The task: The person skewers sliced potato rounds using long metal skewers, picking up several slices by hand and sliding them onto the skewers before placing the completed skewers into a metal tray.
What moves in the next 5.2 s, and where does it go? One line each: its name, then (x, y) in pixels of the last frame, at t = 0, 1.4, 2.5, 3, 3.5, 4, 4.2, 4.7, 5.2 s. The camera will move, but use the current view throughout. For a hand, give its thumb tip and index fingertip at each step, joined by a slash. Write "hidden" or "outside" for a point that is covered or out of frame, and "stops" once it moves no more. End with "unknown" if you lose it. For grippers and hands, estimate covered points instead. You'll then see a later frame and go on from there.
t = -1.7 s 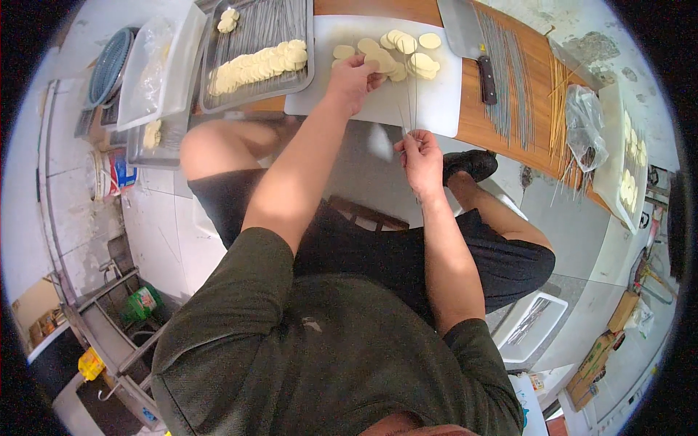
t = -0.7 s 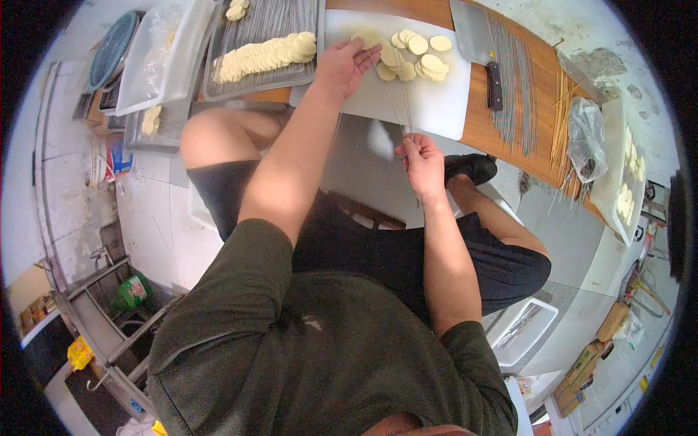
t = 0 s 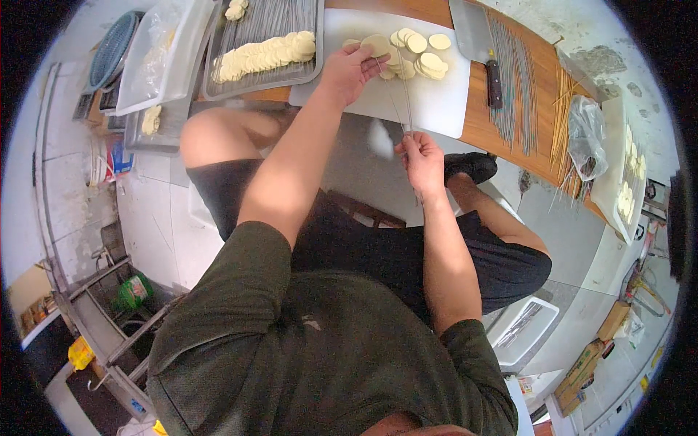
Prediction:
bunch of thin metal skewers: (405, 120) (426, 120) (404, 118) stops
round potato slice: (375, 47) (421, 69) (388, 77) (388, 77) (386, 76) (391, 76) (390, 77) (392, 76) (397, 81)
round potato slice: hidden (377, 43) (370, 38) (372, 38) (377, 44) (377, 44) (380, 44) (384, 47) (393, 61)
left hand: (368, 46)/(374, 44) (389, 59)/(379, 41) (362, 36)/(368, 37) (367, 37)/(370, 36) (374, 43)/(376, 42) (371, 42)/(378, 40) (374, 42)/(381, 41) (371, 41)/(380, 42) (385, 56)/(391, 60)
right hand: (406, 137)/(401, 138) (422, 130)/(415, 130) (407, 137)/(400, 135) stops

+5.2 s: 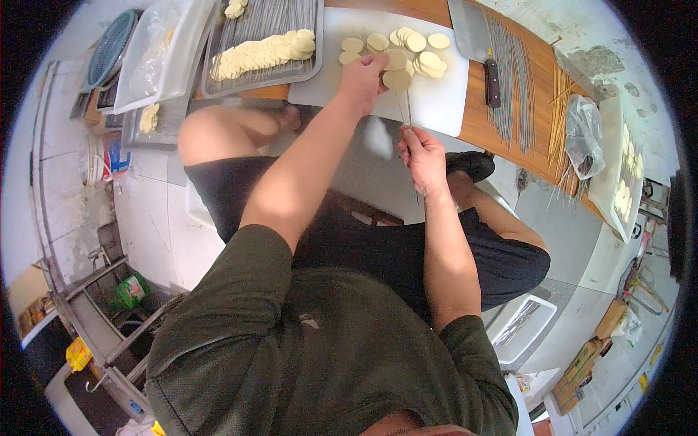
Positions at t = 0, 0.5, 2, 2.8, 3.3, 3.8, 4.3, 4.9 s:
round potato slice: (397, 80) (400, 83) (393, 77) (392, 76) (389, 75) (390, 76) (392, 79) (363, 48)
round potato slice: (393, 60) (394, 61) (386, 58) (384, 55) (382, 54) (383, 57) (384, 58) (353, 30)
left hand: (385, 55)/(391, 59) (394, 66)/(401, 68) (386, 60)/(392, 62) (388, 64)/(391, 61) (388, 64)/(391, 60) (390, 67)/(391, 62) (392, 70)/(394, 64) (363, 41)/(364, 35)

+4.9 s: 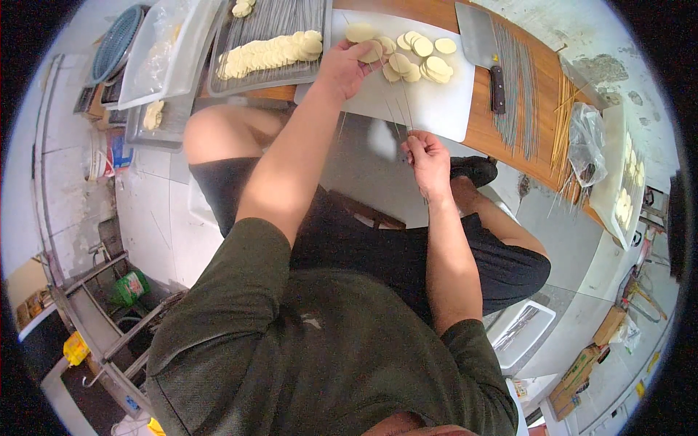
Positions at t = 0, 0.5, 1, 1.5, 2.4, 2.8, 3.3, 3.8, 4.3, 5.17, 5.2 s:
bunch of thin metal skewers: (404, 120) (399, 119) (401, 121) (401, 120) (404, 121) (406, 118) (406, 117) (404, 116) (406, 116) (392, 115) (383, 113)
round potato slice: (370, 51) (361, 43) (363, 43) (366, 45) (377, 55) (384, 63) (384, 64) (384, 69) (387, 75) (386, 78) (379, 73)
round potato slice: (360, 33) (351, 25) (352, 26) (355, 26) (367, 35) (376, 44) (376, 44) (378, 47) (383, 53) (381, 59) (376, 53)
left hand: (370, 44)/(370, 39) (360, 36)/(361, 31) (362, 37)/(362, 31) (365, 38)/(366, 32) (377, 45)/(378, 41) (380, 52)/(384, 48) (375, 50)/(383, 48) (378, 47)/(383, 45) (379, 44)/(388, 45) (388, 52)/(390, 55) (383, 47)/(383, 49)

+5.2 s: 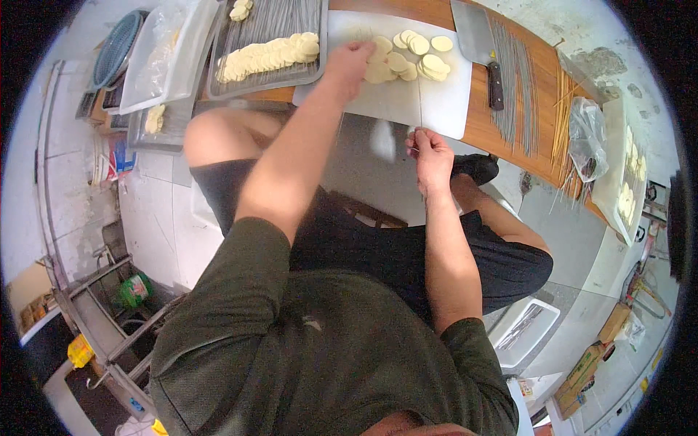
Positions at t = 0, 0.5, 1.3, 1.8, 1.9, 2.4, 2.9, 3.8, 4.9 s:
bunch of thin metal skewers: (380, 112) (347, 80) stops
round potato slice: (376, 73) (350, 56) (354, 54) stops
round potato slice: (373, 53) (355, 41) (359, 39) stops
bunch of thin metal skewers: hidden hidden (531, 99) (422, 111) (413, 116) stops
round potato slice: (382, 44) (382, 44) (390, 42) (406, 57) (400, 63) (400, 66) (400, 69) (365, 35) (380, 46)
left hand: (380, 47)/(380, 50) (360, 39)/(353, 30) (383, 55)/(385, 41) (399, 53)/(401, 54) (402, 59)/(403, 58) (403, 66)/(398, 60) (403, 67)/(399, 62) (362, 35)/(369, 35) (373, 41)/(382, 43)
right hand: (420, 132)/(414, 130) (509, 108)/(510, 114) (528, 103)/(528, 110) (427, 127)/(424, 132) (418, 135)/(415, 140) (417, 135)/(415, 141) (417, 134)/(417, 139) (415, 140)/(410, 141) (413, 137)/(408, 138)

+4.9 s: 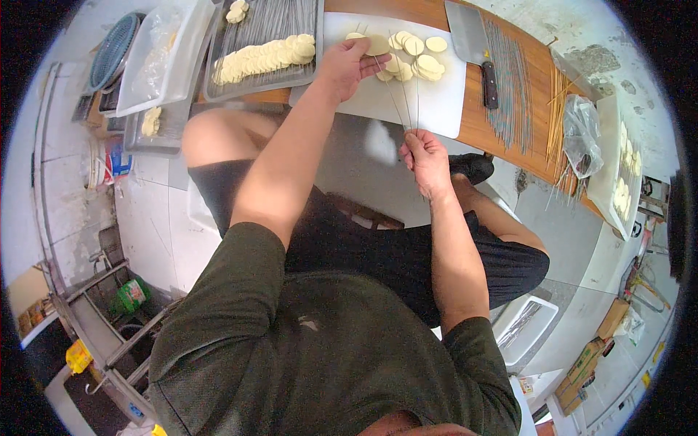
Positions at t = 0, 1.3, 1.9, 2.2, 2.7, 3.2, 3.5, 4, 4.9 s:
bunch of thin metal skewers: (410, 119) (425, 117) (408, 117) (409, 117) (410, 118) (410, 117) (411, 117) (411, 115) (395, 113)
round potato slice: (375, 46) (414, 70) (390, 76) (390, 76) (393, 73) (393, 73) (397, 74) (399, 77) (353, 39)
round potato slice: hidden (386, 55) (368, 37) (371, 38) (380, 44) (381, 48) (392, 56) (392, 58) (340, 24)
left hand: (368, 42)/(377, 44) (391, 55)/(381, 54) (360, 36)/(365, 37) (365, 37)/(367, 38) (375, 44)/(376, 43) (372, 44)/(375, 46) (383, 53)/(386, 57) (393, 64)/(398, 64) (349, 33)/(350, 29)
right hand: (409, 137)/(403, 137) (424, 129)/(419, 132) (410, 136)/(404, 135) (410, 135)/(404, 135) (409, 134)/(404, 134) (408, 133)/(402, 132) (409, 131)/(402, 131) (410, 129)/(403, 130) (405, 139)/(403, 134)

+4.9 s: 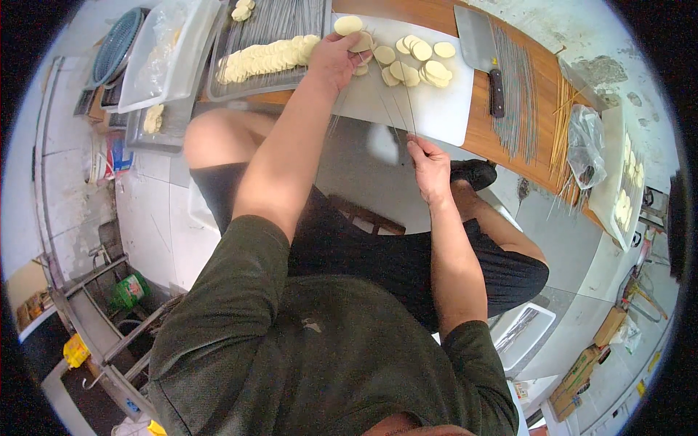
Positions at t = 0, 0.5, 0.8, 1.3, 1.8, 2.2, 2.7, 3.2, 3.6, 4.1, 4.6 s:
round potato slice: (360, 41) (358, 40) (361, 40) (368, 46) (375, 49) (379, 52) (377, 53) (375, 52) (377, 53) (380, 58) (384, 63)
round potato slice: (348, 25) (346, 24) (349, 24) (357, 28) (365, 32) (369, 33) (365, 34) (363, 32) (365, 33) (370, 37) (375, 43)
left hand: (357, 35)/(358, 31) (357, 35)/(356, 30) (361, 35)/(358, 29) (371, 40)/(367, 33) (377, 43)/(376, 38) (376, 44)/(378, 41) (369, 39)/(376, 40) (366, 38)/(375, 38) (368, 39)/(376, 38) (374, 41)/(379, 38) (380, 47)/(385, 43)

